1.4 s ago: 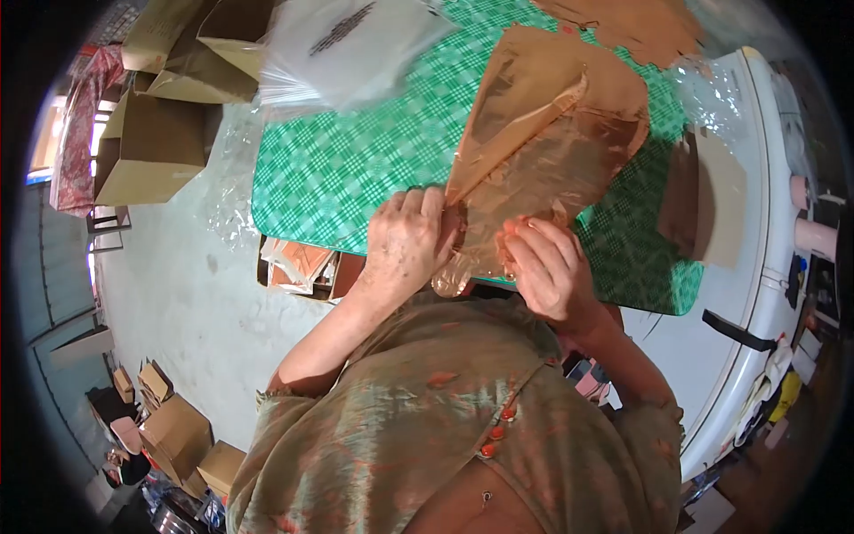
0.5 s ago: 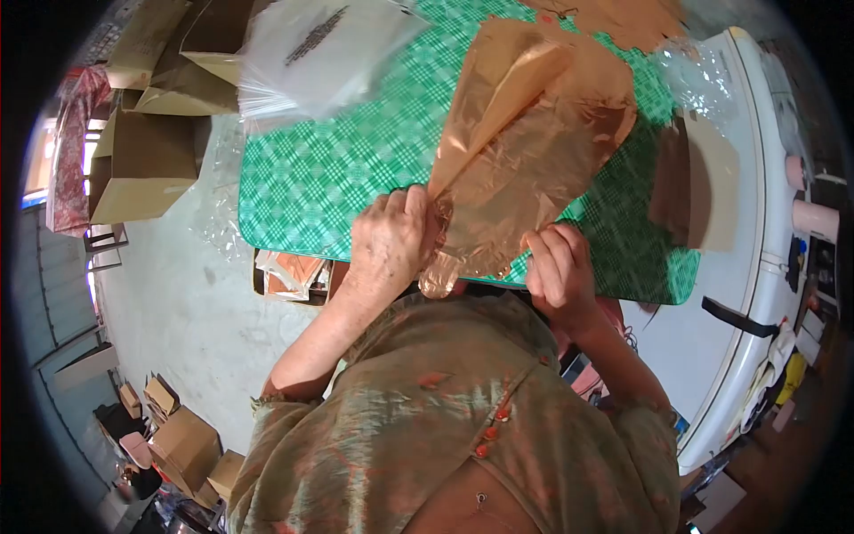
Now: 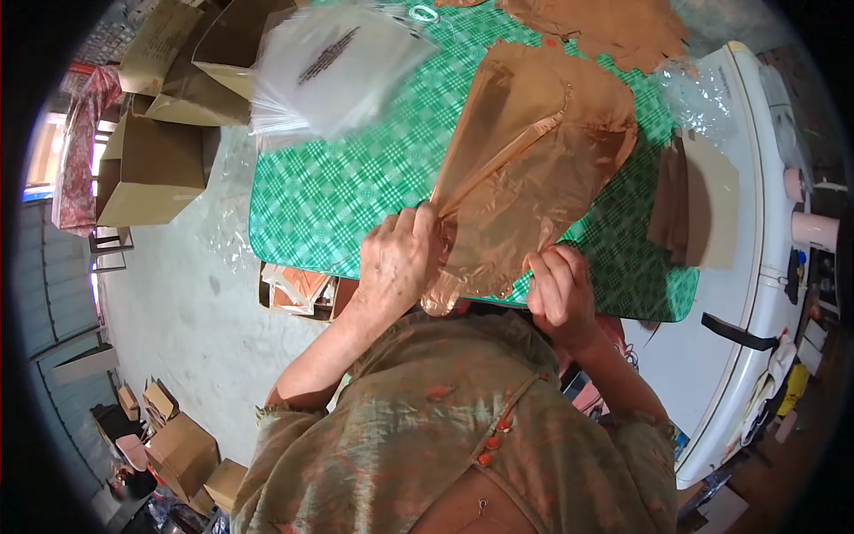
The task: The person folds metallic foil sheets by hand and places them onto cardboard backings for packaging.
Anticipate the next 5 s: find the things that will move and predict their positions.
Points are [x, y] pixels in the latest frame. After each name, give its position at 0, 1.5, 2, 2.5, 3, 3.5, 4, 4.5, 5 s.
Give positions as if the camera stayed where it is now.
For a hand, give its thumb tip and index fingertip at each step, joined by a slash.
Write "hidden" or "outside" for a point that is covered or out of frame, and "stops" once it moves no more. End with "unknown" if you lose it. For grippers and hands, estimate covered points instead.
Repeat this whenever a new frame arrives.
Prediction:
copper foil balloon sheet: [523, 168] [534, 170] [530, 172] [535, 172] [538, 173] [532, 170] [523, 166] [512, 166] [504, 167]
left hand: [426, 232]/[427, 212] [501, 207]/[512, 155] [502, 207]/[516, 154] [526, 166]/[544, 107] [524, 155]/[534, 103] [525, 156]/[533, 110] [526, 158]/[530, 113] [514, 154]/[519, 116] [517, 160]/[522, 112]
right hand: [540, 281]/[535, 256] [484, 129]/[466, 91] [515, 99]/[501, 63] [522, 122]/[504, 77] [542, 101]/[534, 64] [603, 98]/[618, 98] [581, 56]/[578, 71] [597, 192]/[601, 163] [550, 212]/[558, 169]

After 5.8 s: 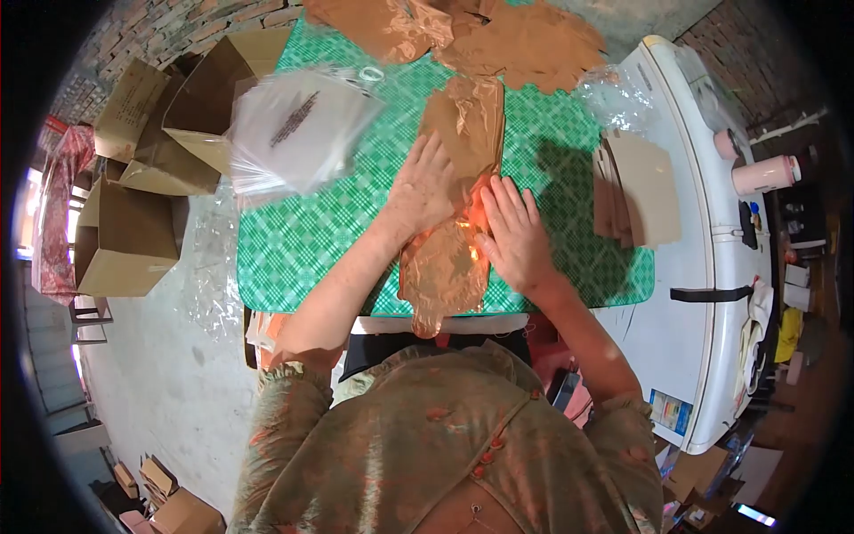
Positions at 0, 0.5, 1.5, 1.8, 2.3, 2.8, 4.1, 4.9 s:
left hand: [450, 191]/[450, 152] [459, 186]/[460, 144] [439, 190]/[445, 155] [445, 198]/[454, 166] [439, 201]/[451, 183] [469, 201]/[488, 168] stops
right hand: [478, 237]/[485, 190] [473, 243]/[481, 195] [472, 242]/[478, 194] [471, 242]/[476, 195] [472, 242]/[474, 198] [472, 243]/[475, 204] [477, 163]/[492, 138] [484, 108]/[501, 87]

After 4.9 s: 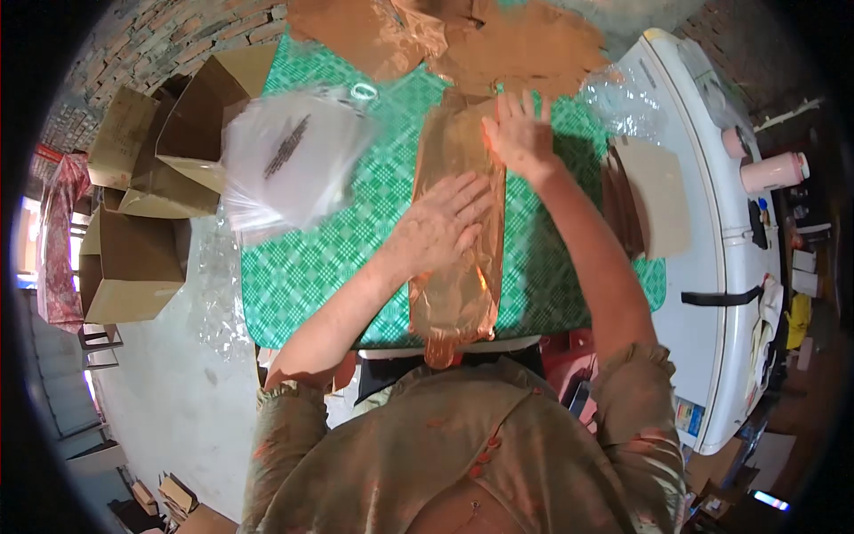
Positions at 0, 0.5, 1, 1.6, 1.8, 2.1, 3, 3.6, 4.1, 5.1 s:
copper foil balloon sheet: [458, 218] [459, 222] [457, 232] [460, 231] [461, 232] [460, 227] [461, 227] [461, 232] [462, 236] [462, 239]
right hand: [485, 121]/[502, 96] [503, 214]/[503, 178] [493, 341]/[489, 294] [499, 337]/[502, 288] [492, 264]/[496, 209] [469, 220]/[480, 169] [493, 138]/[502, 101] [497, 324]/[496, 273] [496, 339]/[488, 315] [492, 338]/[489, 313]

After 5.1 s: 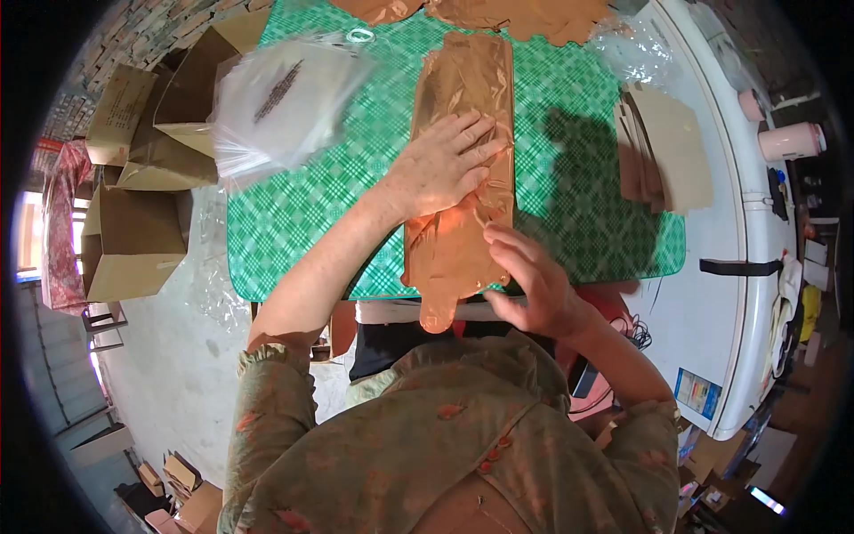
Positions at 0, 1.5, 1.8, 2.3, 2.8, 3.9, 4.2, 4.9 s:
copper foil balloon sheet: [462, 171] [475, 240] [475, 247] [472, 242] [473, 243] [472, 214] [476, 203] [471, 150]
left hand: [482, 173]/[504, 137] [399, 294]/[431, 244] [430, 299]/[453, 264] [437, 292]/[457, 257] [437, 290]/[471, 241] [439, 245]/[464, 199] [429, 229]/[450, 175] [443, 164]/[434, 152]
right hand: [497, 285]/[492, 249] [514, 287]/[499, 268] [515, 289]/[502, 267] [524, 270]/[507, 254] [517, 272]/[507, 251] [518, 213]/[510, 203] [511, 203]/[508, 197] [502, 195]/[520, 192]

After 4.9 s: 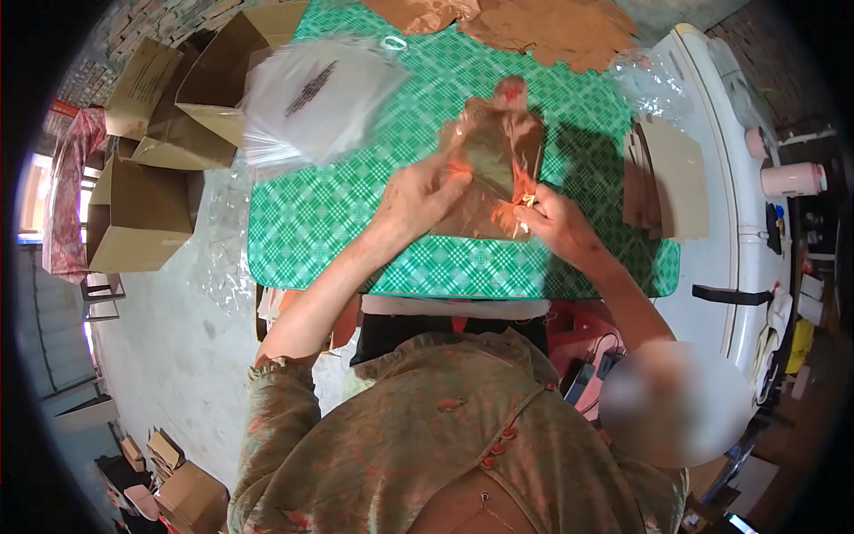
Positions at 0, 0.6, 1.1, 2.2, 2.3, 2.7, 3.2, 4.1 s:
left hand: [465, 178]/[457, 165] [434, 228]/[420, 222] [437, 223]/[426, 217] [436, 225]/[427, 220] [437, 224]/[426, 219] [438, 211]/[425, 214] [438, 197]/[423, 206] [483, 206]/[498, 164]
right hand: [514, 210]/[530, 209] [520, 203]/[531, 206] [518, 193]/[527, 195] [520, 196]/[532, 197] [520, 194]/[533, 194] [517, 192]/[530, 193] [517, 191]/[531, 194] [523, 204]/[536, 197]

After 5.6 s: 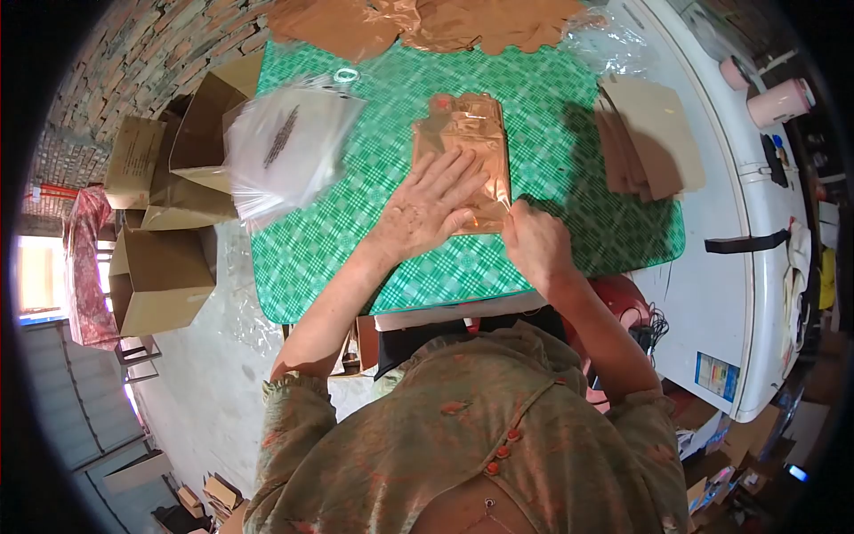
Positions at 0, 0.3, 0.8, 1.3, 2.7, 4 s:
copper foil balloon sheet: [462, 166] [460, 163] [461, 159] [460, 165] [454, 128] [495, 257]
right hand: [508, 221]/[517, 222] [474, 228]/[490, 185] [464, 227]/[496, 166] [485, 148]/[508, 116] [489, 145]/[491, 132] [540, 271]/[526, 249]

